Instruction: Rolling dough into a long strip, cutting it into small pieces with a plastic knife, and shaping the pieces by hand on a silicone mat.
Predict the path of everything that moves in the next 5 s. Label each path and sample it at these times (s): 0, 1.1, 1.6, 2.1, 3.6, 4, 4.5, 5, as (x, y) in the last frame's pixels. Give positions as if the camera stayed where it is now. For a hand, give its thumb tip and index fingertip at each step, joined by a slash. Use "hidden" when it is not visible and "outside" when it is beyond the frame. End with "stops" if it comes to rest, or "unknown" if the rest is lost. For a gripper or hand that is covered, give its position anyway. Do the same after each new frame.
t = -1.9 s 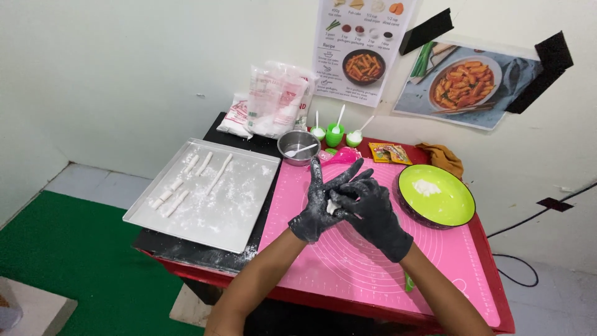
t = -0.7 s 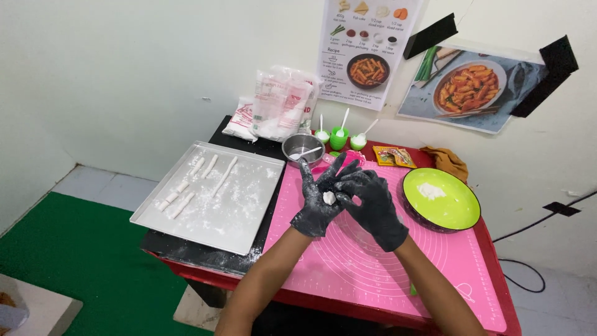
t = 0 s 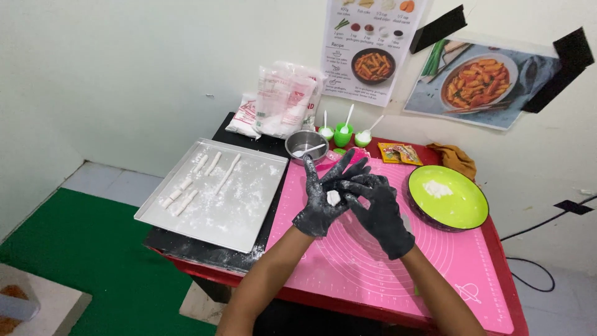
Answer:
small white dough piece: (333, 198) (342, 196) (333, 192) (334, 192) (325, 193) (336, 195) (333, 201) (358, 188)
right hand: (344, 198)/(342, 185) (345, 194)/(346, 182) (341, 207)/(335, 197) (346, 196)/(347, 187) (328, 208)/(327, 194) (351, 198)/(352, 183) (333, 206)/(336, 195) (366, 183)/(357, 174)

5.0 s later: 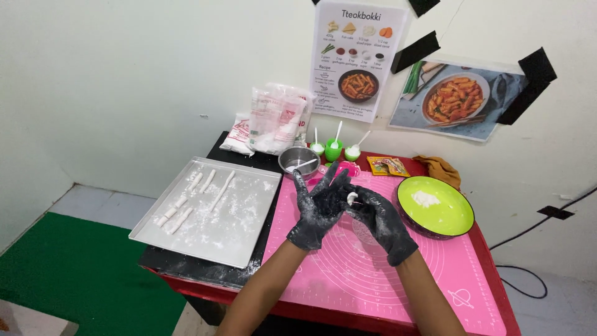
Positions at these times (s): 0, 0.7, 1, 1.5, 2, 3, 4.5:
small white dough piece: (352, 198) (339, 203) (332, 209) hidden hidden hidden hidden
left hand: (293, 173)/(337, 163) (299, 173)/(343, 166) (305, 171)/(348, 166) (327, 168)/(348, 165) (349, 171)/(355, 162) (300, 167)/(308, 159) (327, 169)/(334, 187)
right hand: (359, 193)/(350, 185) (335, 204)/(342, 193) (333, 210)/(333, 202) (337, 215)/(330, 208) (342, 205)/(349, 178) (346, 199)/(340, 189) (351, 188)/(336, 198)

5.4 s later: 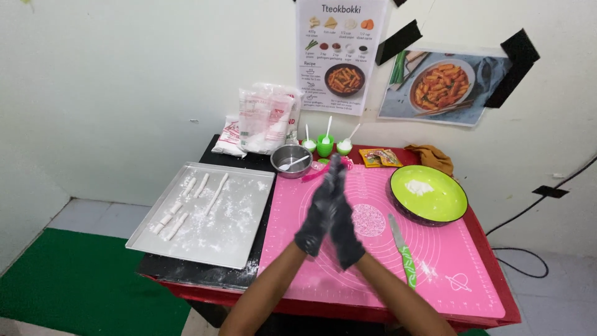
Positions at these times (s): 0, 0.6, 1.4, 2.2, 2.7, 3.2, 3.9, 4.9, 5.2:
small white dough piece: hidden hidden (364, 205) (350, 219) hidden hidden (327, 225) stops
left hand: (316, 162)/(332, 156) (349, 187)/(355, 176) (354, 225)/(366, 206) (324, 184)/(345, 180) (296, 174)/(317, 169) (300, 164)/(309, 152) (322, 255)/(326, 230) (331, 216)/(325, 206) (323, 264)/(333, 246)
right hand: (340, 194)/(339, 189) (361, 188)/(366, 173) (388, 163)/(375, 157) (362, 173)/(352, 167) (332, 193)/(331, 182) (342, 214)/(330, 196) (338, 245)/(328, 226) (323, 233)/(322, 207) (324, 257)/(321, 237)

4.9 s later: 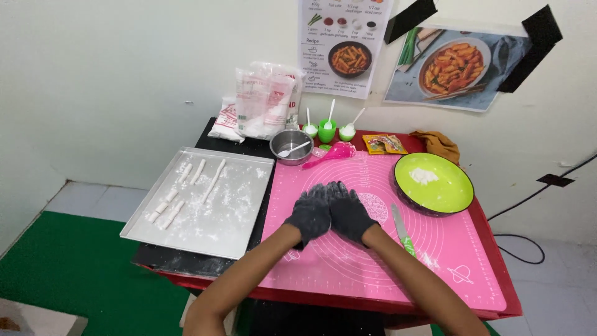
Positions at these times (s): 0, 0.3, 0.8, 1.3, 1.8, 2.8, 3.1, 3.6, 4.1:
left hand: (335, 205)/(328, 194) (326, 254)/(336, 236) (331, 243)/(333, 215) (337, 220)/(337, 196) (340, 223)/(340, 201) (336, 229)/(335, 202) (334, 244)/(338, 219) (340, 248)/(336, 222) (336, 219)/(336, 202)
right hand: (326, 222)/(325, 195) (327, 247)/(324, 227) (331, 242)/(329, 217) (332, 218)/(330, 198) (333, 223)/(332, 202) (331, 232)/(327, 204) (324, 239)/(323, 223) (337, 254)/(334, 235) (330, 220)/(328, 197)

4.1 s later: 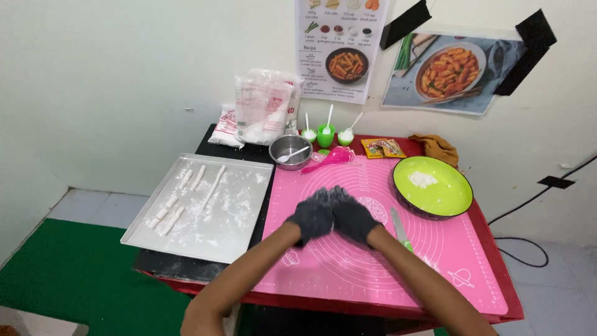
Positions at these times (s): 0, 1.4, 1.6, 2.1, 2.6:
left hand: (335, 221)/(334, 205) (338, 215)/(335, 195) (337, 219)/(334, 201) (336, 237)/(332, 213) (325, 220)/(325, 191)
right hand: (329, 222)/(326, 199) (327, 224)/(326, 202) (330, 248)/(327, 225) (334, 242)/(332, 222) (344, 216)/(343, 193)

